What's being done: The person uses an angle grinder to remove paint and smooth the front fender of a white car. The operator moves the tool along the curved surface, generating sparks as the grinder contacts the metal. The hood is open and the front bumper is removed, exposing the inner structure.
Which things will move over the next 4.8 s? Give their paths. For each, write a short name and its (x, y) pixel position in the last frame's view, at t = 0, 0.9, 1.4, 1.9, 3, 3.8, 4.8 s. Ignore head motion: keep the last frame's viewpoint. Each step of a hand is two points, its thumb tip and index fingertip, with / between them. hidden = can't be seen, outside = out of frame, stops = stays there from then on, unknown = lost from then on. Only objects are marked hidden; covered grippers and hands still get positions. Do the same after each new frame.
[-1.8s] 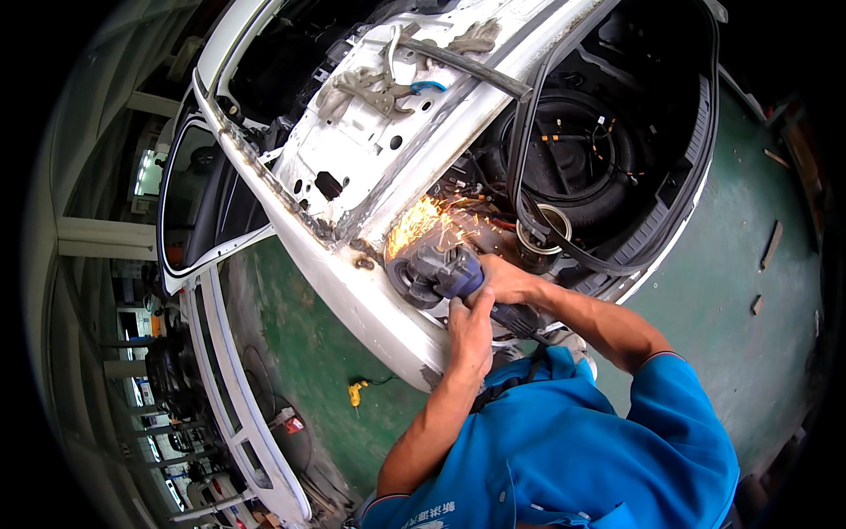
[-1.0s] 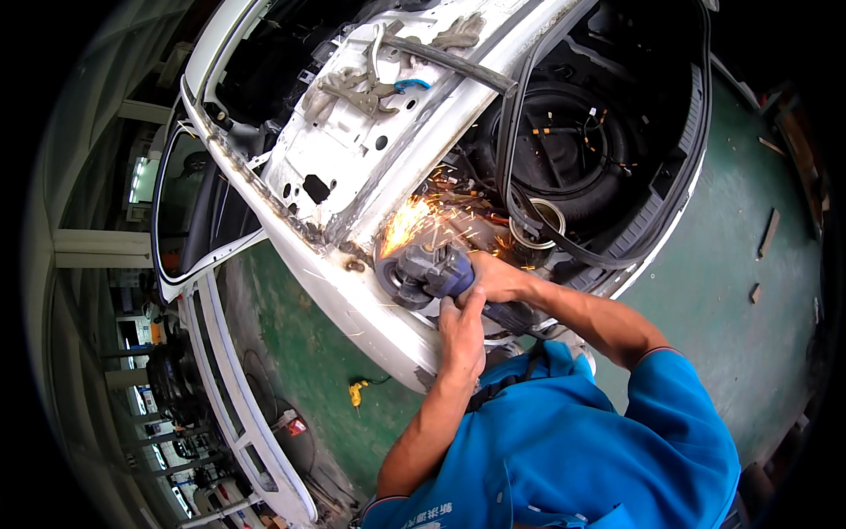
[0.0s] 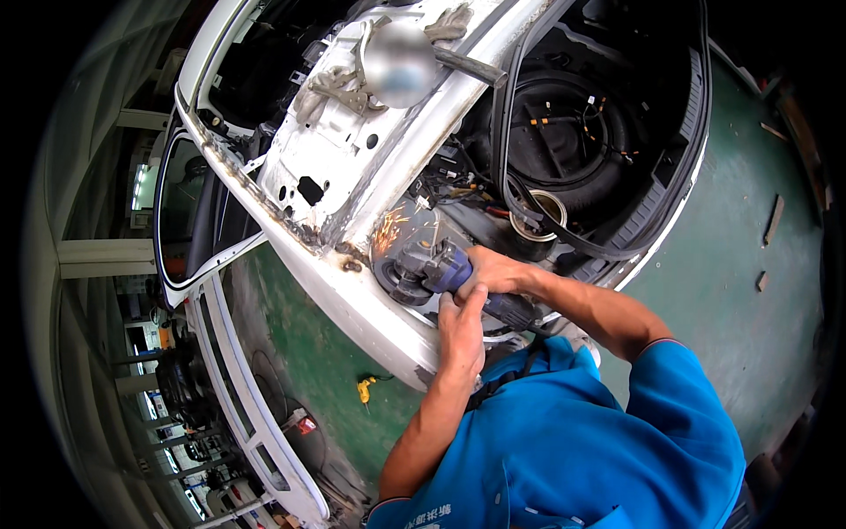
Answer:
blue and grey angle grinder: (448, 270) (447, 268) (449, 271) (446, 265) (446, 260) (461, 257) (522, 272)
left hand: (479, 285)/(471, 277) (480, 285)/(473, 280) (480, 286)/(473, 280) (480, 285)/(472, 278) (477, 285)/(461, 268) (490, 287)/(483, 272) (532, 318)/(519, 285)
right hand: (463, 297)/(454, 281) (465, 297)/(454, 286) (466, 298)/(456, 288) (461, 294)/(451, 284) (458, 292)/(449, 271) (472, 291)/(464, 260) (513, 311)/(515, 256)

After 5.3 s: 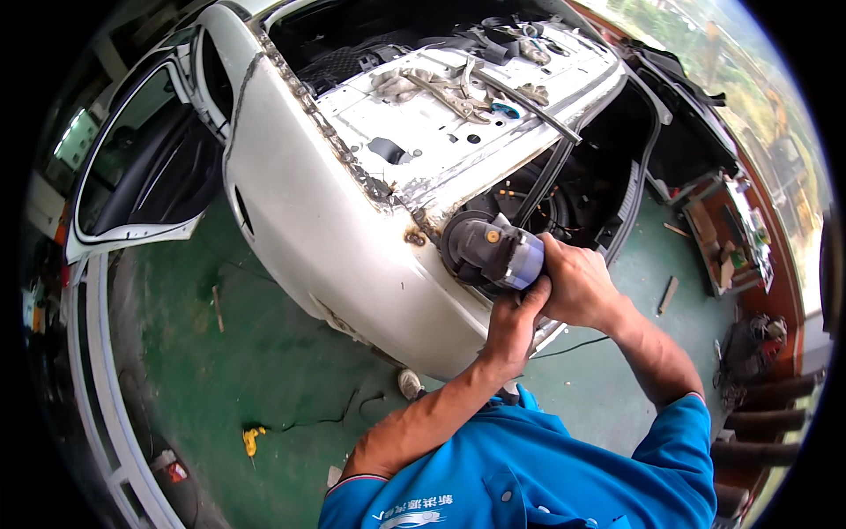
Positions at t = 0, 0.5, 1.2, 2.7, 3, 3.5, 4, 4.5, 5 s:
blue and grey angle grinder: (520, 261) (486, 243) (478, 239) (477, 226) (500, 234) (476, 238) (463, 238) (494, 226) (472, 225)
left hand: (541, 280)/(547, 267) (500, 256)/(529, 249) (489, 246)/(522, 245) (485, 226)/(524, 228) (509, 242)/(546, 242) (488, 242)/(530, 241) (472, 239)/(519, 230) (501, 228)/(547, 224) (478, 226)/(532, 224)
right hand: (538, 297)/(545, 257) (516, 283)/(528, 247) (503, 272)/(521, 242) (501, 264)/(525, 239) (523, 273)/(543, 238) (512, 270)/(522, 238) (504, 264)/(506, 230) (530, 257)/(537, 218) (509, 255)/(515, 216)

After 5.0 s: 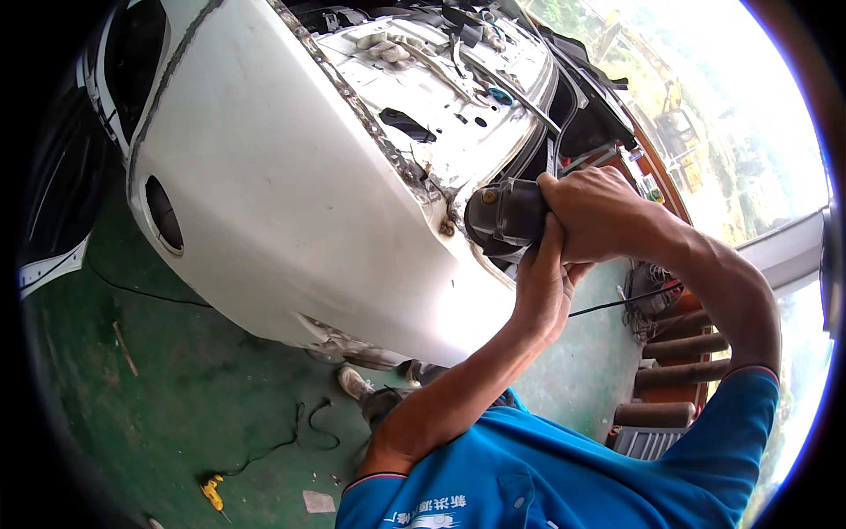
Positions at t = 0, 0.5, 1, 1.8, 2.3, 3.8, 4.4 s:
blue and grey angle grinder: (525, 212) (518, 219) (522, 229) (517, 236) (518, 238) (526, 235) (515, 236)
left hand: (549, 215)/(580, 211) (542, 221)/(574, 217) (549, 232)/(563, 223) (546, 241)/(553, 229) (544, 242)/(554, 233) (553, 243)/(559, 231) (544, 242)/(547, 228)
right hand: (572, 240)/(569, 205) (569, 244)/(564, 212) (563, 253)/(560, 220) (556, 252)/(551, 225) (555, 254)/(552, 228) (563, 253)/(563, 229) (554, 267)/(550, 228)

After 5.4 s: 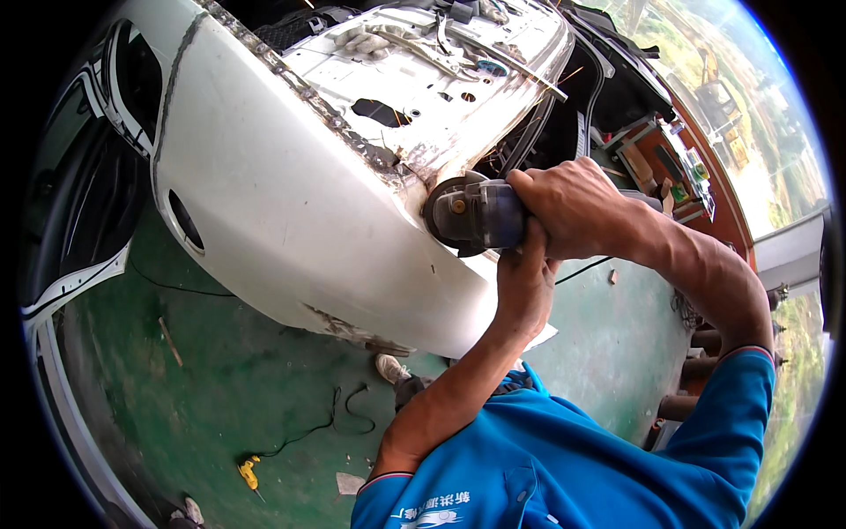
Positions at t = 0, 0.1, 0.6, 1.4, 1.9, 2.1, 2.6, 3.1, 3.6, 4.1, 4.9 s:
blue and grey angle grinder: (501, 216) (495, 210) (498, 200) (492, 199) (491, 199) (501, 201) (494, 203) (488, 202) (482, 198) (480, 195) (489, 191)
left hand: (530, 214)/(540, 201) (527, 207)/(538, 195) (529, 194)/(534, 180) (524, 193)/(532, 181) (524, 191)/(537, 176) (535, 195)/(548, 181) (523, 196)/(533, 182) (519, 193)/(530, 174) (512, 187)/(530, 167) (503, 180)/(522, 154) (512, 173)/(540, 150)
right hand: (544, 229)/(533, 196) (539, 221)/(530, 188) (536, 214)/(530, 180) (535, 208)/(525, 178) (537, 208)/(527, 177) (551, 210)/(538, 177) (538, 210)/(529, 179) (538, 201)/(522, 176) (529, 195)/(513, 168) (529, 191)/(505, 162) (539, 184)/(513, 156)

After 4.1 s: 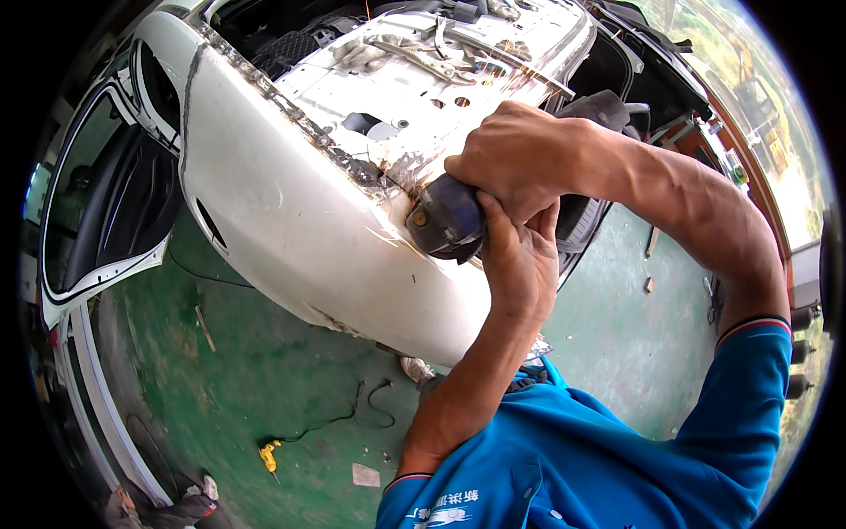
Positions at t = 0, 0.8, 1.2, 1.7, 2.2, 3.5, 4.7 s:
blue and grey angle grinder: (460, 206) (472, 202) (460, 199) (456, 199) (464, 196) (471, 193) (539, 244)
left hand: (476, 191)/(509, 161) (489, 182)/(530, 155) (478, 181)/(519, 155) (470, 180)/(515, 151) (477, 178)/(517, 146) (482, 173)/(520, 146) (573, 265)/(553, 237)
right hand: (513, 200)/(489, 171) (524, 193)/(498, 163) (518, 194)/(488, 164) (511, 188)/(482, 160) (512, 181)/(480, 158) (503, 183)/(481, 159) (573, 268)/(575, 231)

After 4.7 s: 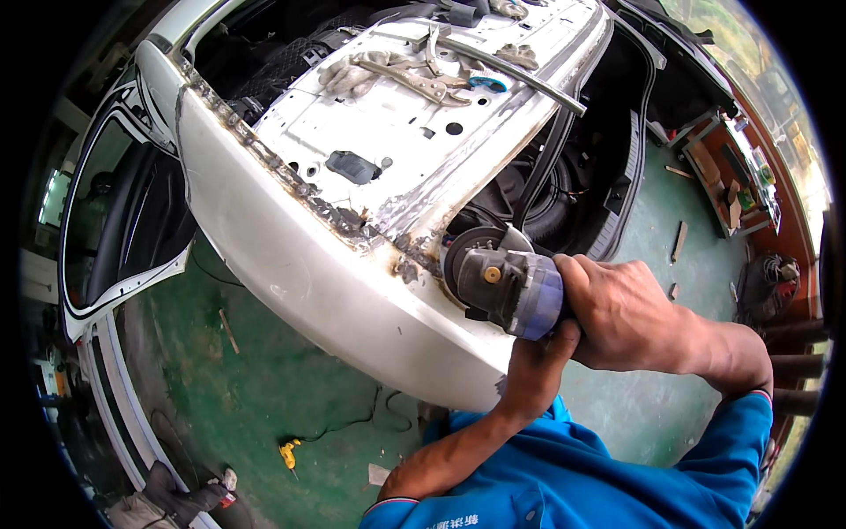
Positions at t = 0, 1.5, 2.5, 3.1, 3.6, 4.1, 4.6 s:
blue and grey angle grinder: (535, 296) (483, 261) (482, 263) (471, 270) (476, 276) (539, 315) (579, 318)
left hand: (570, 323)/(556, 281) (500, 277)/(544, 272) (500, 284)/(533, 285) (493, 299)/(522, 285) (499, 306)/(524, 295) (554, 357)/(569, 338) (575, 366)/(581, 325)
right hand: (570, 326)/(574, 286) (517, 318)/(533, 268) (505, 319)/(528, 278) (506, 333)/(520, 281) (506, 343)/(526, 287) (543, 369)/(575, 332) (547, 347)/(573, 312)

